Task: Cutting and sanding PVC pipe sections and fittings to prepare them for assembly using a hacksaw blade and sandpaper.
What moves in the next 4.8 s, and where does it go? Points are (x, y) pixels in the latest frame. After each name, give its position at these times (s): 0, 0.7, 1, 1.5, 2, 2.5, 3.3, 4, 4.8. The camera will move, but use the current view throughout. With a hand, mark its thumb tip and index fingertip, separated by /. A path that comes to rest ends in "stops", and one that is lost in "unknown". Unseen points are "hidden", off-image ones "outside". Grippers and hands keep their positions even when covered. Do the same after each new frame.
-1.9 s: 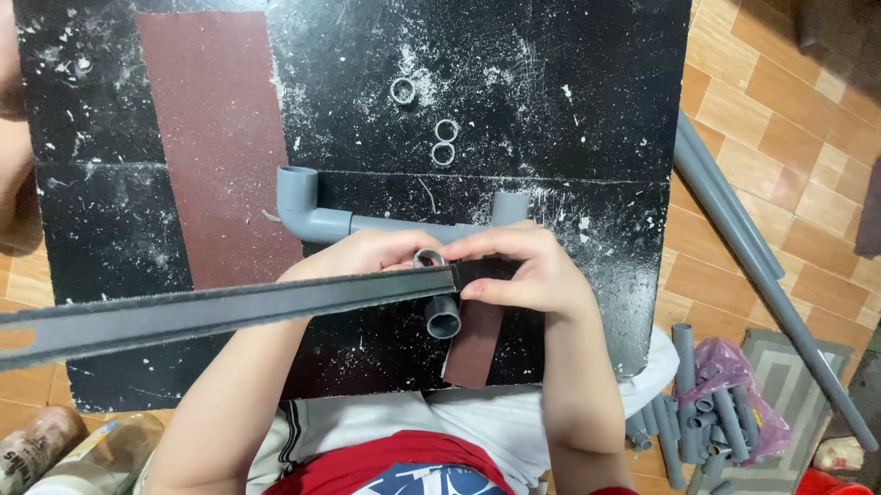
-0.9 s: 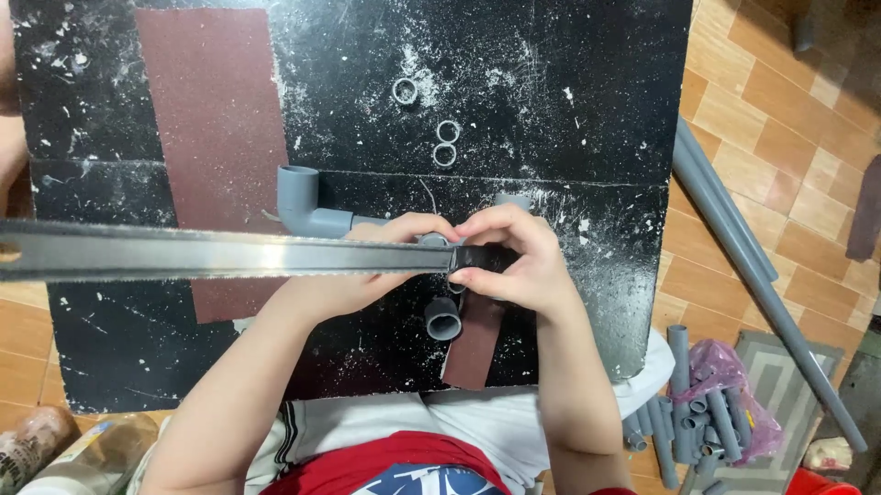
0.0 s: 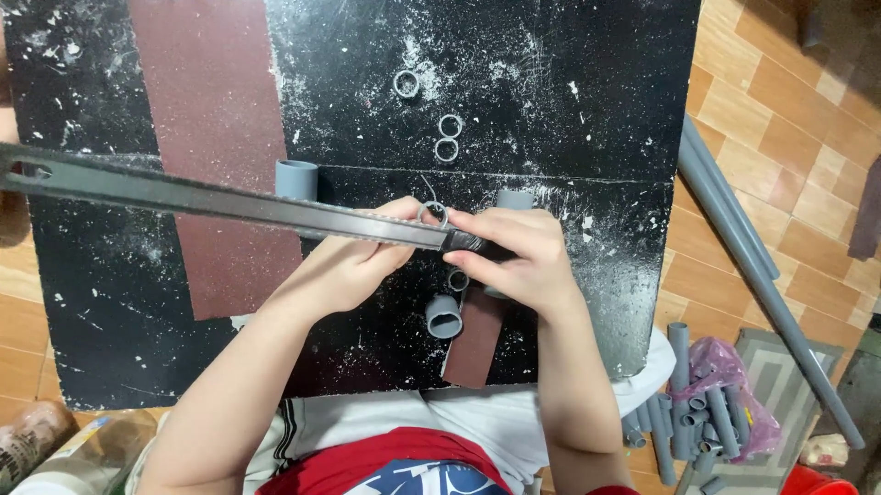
hacksaw blade with black taped handle: (262, 209) (261, 224) (258, 239) (261, 290) (260, 262) (259, 240) (266, 245) (257, 234) (255, 205)
small gray PVC ring: (432, 216) (429, 222) (426, 227) (423, 243) (426, 231) (418, 228) (430, 230) (426, 226) (427, 216)
left hand: (414, 221)/(428, 242) (418, 226)/(429, 242) (424, 229)/(419, 251) (409, 226)/(414, 252) (414, 220)/(408, 249) (416, 241)/(404, 247) (424, 247)/(406, 253) (420, 242)/(410, 248) (415, 229)/(408, 241)
right hand: (447, 249)/(450, 219) (448, 261)/(440, 224) (448, 268)/(439, 231) (450, 288)/(440, 250) (445, 275)/(435, 234) (442, 266)/(439, 229) (441, 258)/(439, 214) (445, 258)/(436, 232) (454, 255)/(447, 222)

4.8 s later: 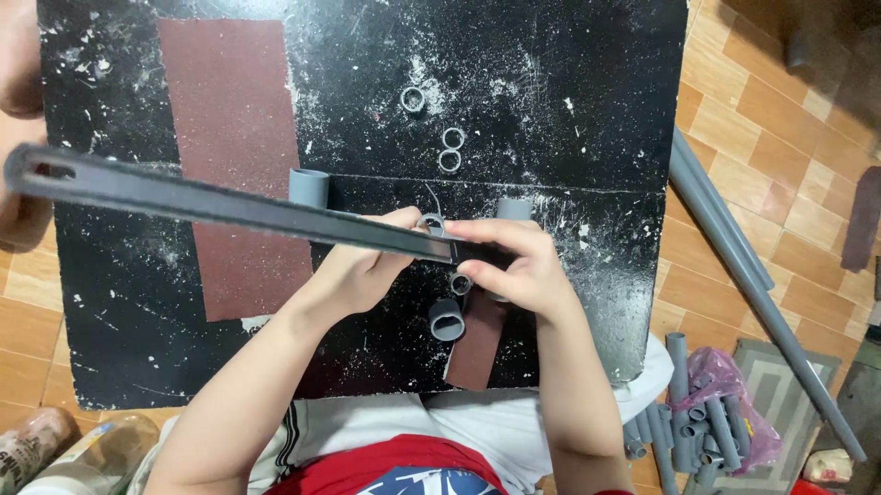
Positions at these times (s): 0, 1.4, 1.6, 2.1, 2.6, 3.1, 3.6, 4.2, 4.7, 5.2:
hacksaw blade with black taped handle: (268, 214) (463, 113) (515, 80) (505, 99) (547, 93) (269, 250) (285, 315) (279, 325) (271, 299) (274, 259)
small gray PVC ring: (431, 226) (431, 239) (430, 240) (432, 242) (428, 234) (428, 227) (434, 248) (439, 258) (433, 251) (429, 243)
left hand: (420, 237)/(413, 249) (423, 227)/(401, 248) (423, 228)/(399, 250) (423, 230)/(401, 250) (419, 226)/(405, 241) (418, 235)/(415, 248) (425, 248)/(426, 265) (435, 267)/(403, 280) (452, 276)/(421, 271) (446, 268)/(420, 260)
right hand: (456, 262)/(450, 231) (513, 190)/(522, 173) (541, 169)/(547, 152) (542, 170)/(542, 152) (555, 164)/(554, 148) (446, 262)/(458, 226) (447, 275)/(442, 232) (449, 277)/(441, 241) stops

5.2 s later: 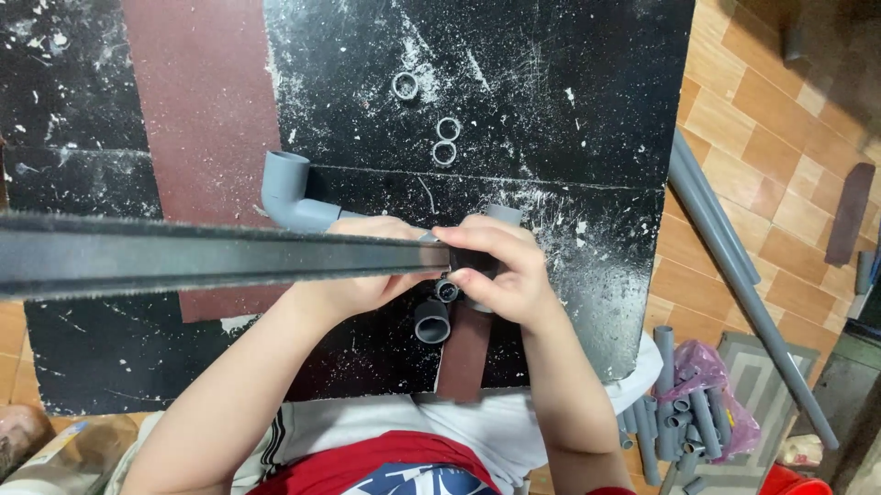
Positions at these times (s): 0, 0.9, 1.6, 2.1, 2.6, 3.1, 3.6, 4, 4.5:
hacksaw blade with black taped handle: (262, 256) (256, 280) (256, 242) (257, 255) (259, 281) (257, 287) (263, 282) (256, 297) (255, 324)
small gray PVC ring: (429, 239) (430, 236) (422, 230) (412, 232) (425, 240) (428, 243) (428, 240) (438, 247) (437, 253)
left hand: (448, 267)/(419, 256) (425, 256)/(396, 267) (423, 247)/(403, 256) (405, 244)/(391, 249) (415, 258)/(410, 256) (431, 258)/(397, 267) (426, 257)/(415, 254) (428, 264)/(433, 234) (429, 257)/(436, 236)
right hand: (450, 271)/(437, 237) (445, 270)/(444, 223) (438, 262)/(437, 231) (436, 265)/(428, 231) (450, 282)/(438, 242) (458, 283)/(441, 242) (445, 279)/(443, 241) (445, 285)/(448, 239) (448, 287)/(448, 257)

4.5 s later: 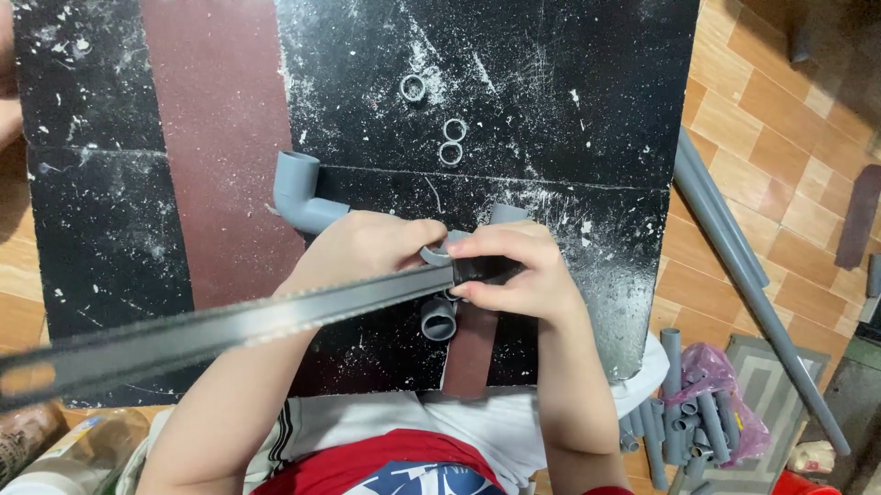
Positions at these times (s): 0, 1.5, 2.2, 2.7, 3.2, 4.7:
hacksaw blade with black taped handle: (262, 320) (262, 303) (267, 300) (275, 295) (281, 293) (635, 170)
small gray PVC ring: (439, 252) (418, 245) (421, 246) (413, 253) hidden (412, 188)
left hand: (431, 256)/(438, 235) (422, 232)/(417, 224) (425, 234)/(425, 214) (428, 238)/(423, 238) (435, 242)/(425, 242) (407, 176)/(389, 191)
right hand: (449, 285)/(450, 255) (428, 288)/(432, 237) (433, 287)/(438, 234) (441, 291)/(436, 244) (447, 287)/(446, 240) (604, 258)/(605, 250)

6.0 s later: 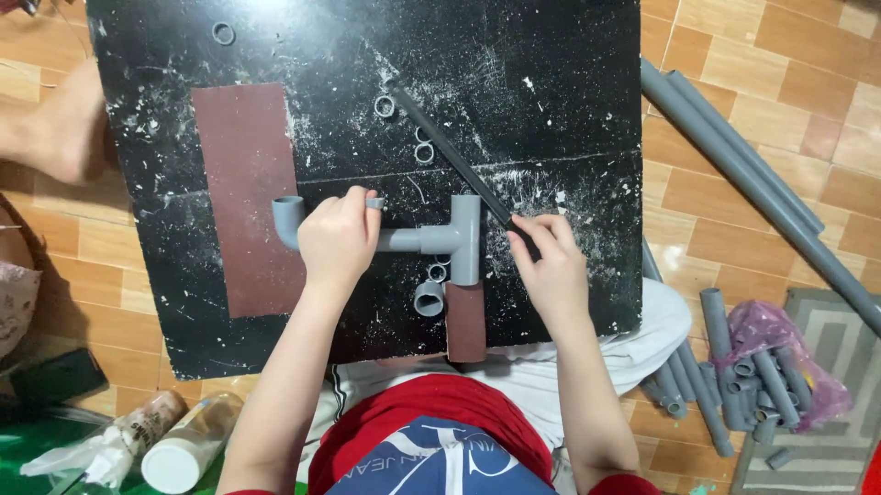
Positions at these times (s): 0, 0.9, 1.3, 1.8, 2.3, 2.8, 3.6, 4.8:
hacksaw blade with black taped handle: (465, 170) (475, 208) (482, 196) stops
small gray PVC ring: (374, 203) hidden hidden hidden hidden (436, 344) (497, 319) (457, 235)
small folded brown sandpaper: (465, 322) (465, 322) (465, 322) (465, 322) (465, 322) (465, 322) (449, 317) (446, 243)
left hand: (374, 194)/(368, 207) (417, 318)/(416, 300) (418, 315)/(417, 295) (414, 318)/(410, 296) (416, 316)/(409, 292) (433, 337)/(429, 328) (466, 355)/(466, 333) (444, 285)/(452, 276)
right hand: (513, 234)/(516, 219) (502, 287)/(511, 266) (452, 374)/(456, 367) (458, 357)/(467, 363) (482, 360)/(482, 353) (456, 361)/(457, 329) (489, 326)/(500, 305) (448, 247)/(453, 235)

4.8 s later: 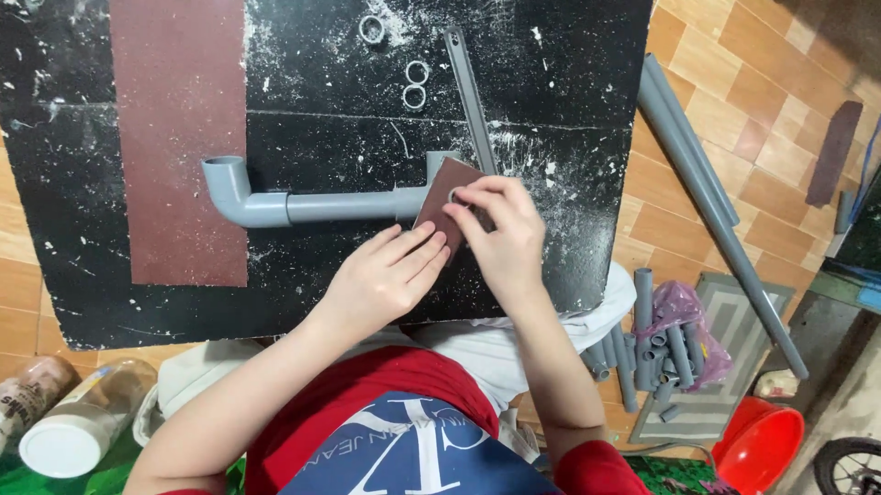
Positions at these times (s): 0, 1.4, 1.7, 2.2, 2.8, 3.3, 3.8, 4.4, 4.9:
small gray PVC ring: (458, 198) (469, 200) (466, 206) (484, 202) (480, 201) (478, 215) (471, 223) (466, 243) (465, 179)
left hand: (438, 254)/(450, 245) (434, 252)/(445, 249) (434, 253)/(445, 249) (434, 256)/(448, 252) (426, 253)/(433, 247) (413, 244)/(422, 243) (411, 248)/(420, 246) stops
right hand: (445, 209)/(454, 197) (466, 207)/(471, 187) (469, 212)/(469, 206) (478, 216)/(478, 222) (475, 211)/(485, 184) (462, 227)/(466, 215) (462, 233)/(469, 220) (467, 243)/(475, 225) (480, 215)/(488, 195)

